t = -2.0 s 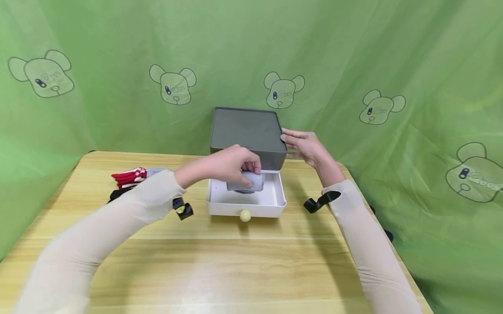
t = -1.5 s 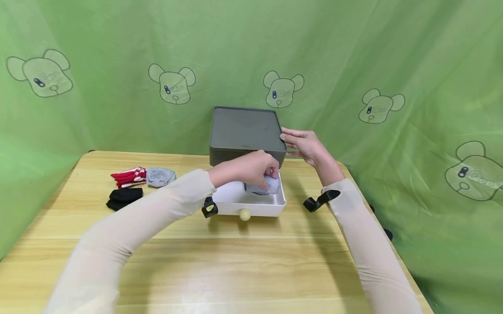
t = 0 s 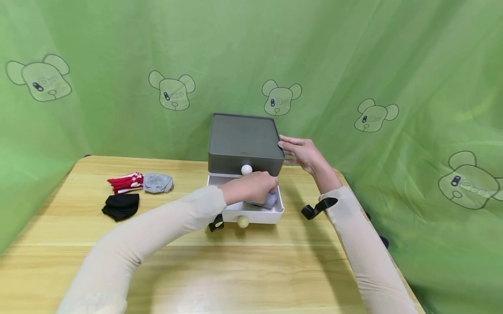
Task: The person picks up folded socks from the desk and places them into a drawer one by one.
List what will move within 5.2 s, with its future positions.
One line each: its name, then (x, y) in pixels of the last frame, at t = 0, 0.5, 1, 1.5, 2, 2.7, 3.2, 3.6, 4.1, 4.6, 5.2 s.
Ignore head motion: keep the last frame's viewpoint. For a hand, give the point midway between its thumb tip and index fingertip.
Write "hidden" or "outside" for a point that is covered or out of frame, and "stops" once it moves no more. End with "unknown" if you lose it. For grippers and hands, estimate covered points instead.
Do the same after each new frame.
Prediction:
folded gray socks: (266, 200) (261, 195) (259, 192) stops
folded gray socks: (158, 183) (158, 183) (158, 183) (158, 183) (158, 183) (162, 184) (165, 185) (167, 183) (191, 179) (218, 184) (232, 193)
left hand: (279, 194) (277, 190) (224, 161) (182, 166) (174, 177) (175, 182) (180, 181) (182, 179) (206, 175) (231, 179) (243, 189)

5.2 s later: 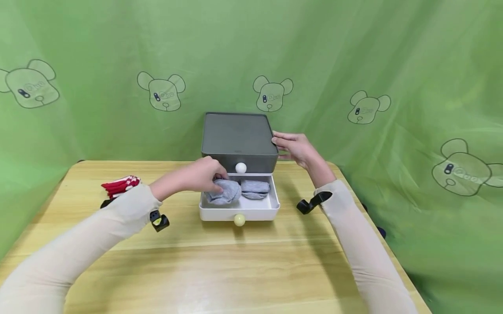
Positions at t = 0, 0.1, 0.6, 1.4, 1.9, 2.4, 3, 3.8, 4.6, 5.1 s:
white drawer with yellow knob: (240, 203) (240, 203) (240, 203) (240, 203) (240, 203) (240, 203) (240, 203) (239, 203) (239, 199) (238, 192)
left hand: (237, 187) (238, 189) (237, 191) (235, 190) (238, 182) (258, 212) (254, 234) (256, 222) (256, 216) (255, 204)

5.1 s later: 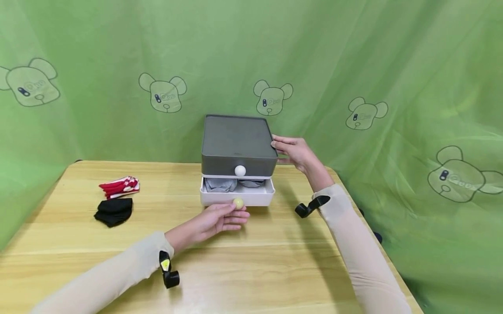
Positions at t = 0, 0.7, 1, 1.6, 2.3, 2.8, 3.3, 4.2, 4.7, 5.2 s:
white drawer with yellow knob: (237, 194) (237, 185) stops
yellow drawer with gray knob: hidden (246, 199) (246, 199) (246, 199) (235, 199) (235, 199) (235, 199) (235, 210) (236, 216) (236, 218)
left hand: (254, 206) (252, 194) (252, 191) (247, 196) (246, 203) (248, 202) (249, 204) (250, 225) (253, 238) (251, 241)

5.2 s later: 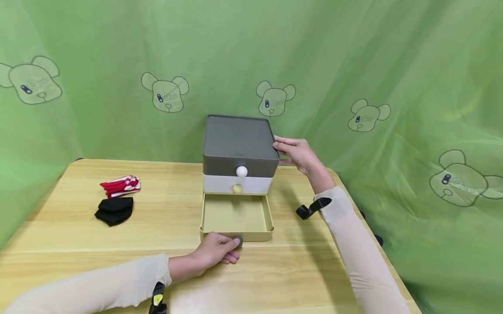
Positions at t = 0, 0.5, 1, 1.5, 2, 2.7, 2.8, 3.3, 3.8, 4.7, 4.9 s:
red and white socks: (121, 186) (121, 186) (121, 186) (121, 186) (122, 187) (122, 187) (122, 186) (125, 179) (143, 176) (196, 198) (211, 203)
left hand: (252, 243) (247, 238) (193, 168) (145, 165) (136, 180) (136, 181) (136, 179) (140, 171) (159, 170) (213, 190) (226, 195)

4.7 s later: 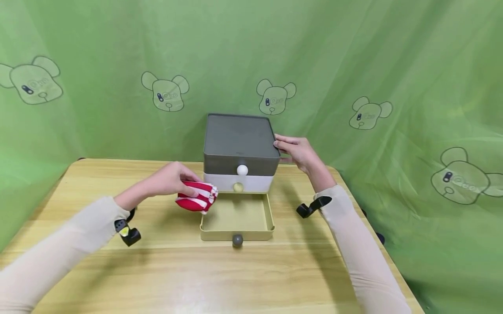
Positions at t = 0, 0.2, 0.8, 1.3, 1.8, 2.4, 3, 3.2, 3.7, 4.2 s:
red and white socks: (196, 197) (211, 202) (242, 212) (250, 214) (252, 218) (252, 216) (250, 214) stops
left hand: (214, 189) (227, 194) (256, 203) (262, 207) (265, 209) (263, 206) (259, 205) (255, 204) (246, 202) (191, 182)

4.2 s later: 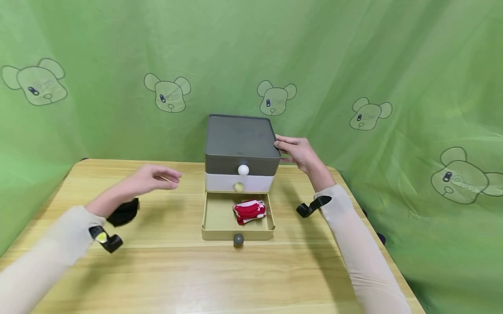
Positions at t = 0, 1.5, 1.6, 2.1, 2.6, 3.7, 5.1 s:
folded black socks: (124, 212) (118, 212) (119, 212) (125, 204) (139, 195) (200, 193) (221, 210)
left hand: (193, 181) (134, 207) (133, 207) (141, 198) (153, 187) (212, 185) (234, 204)

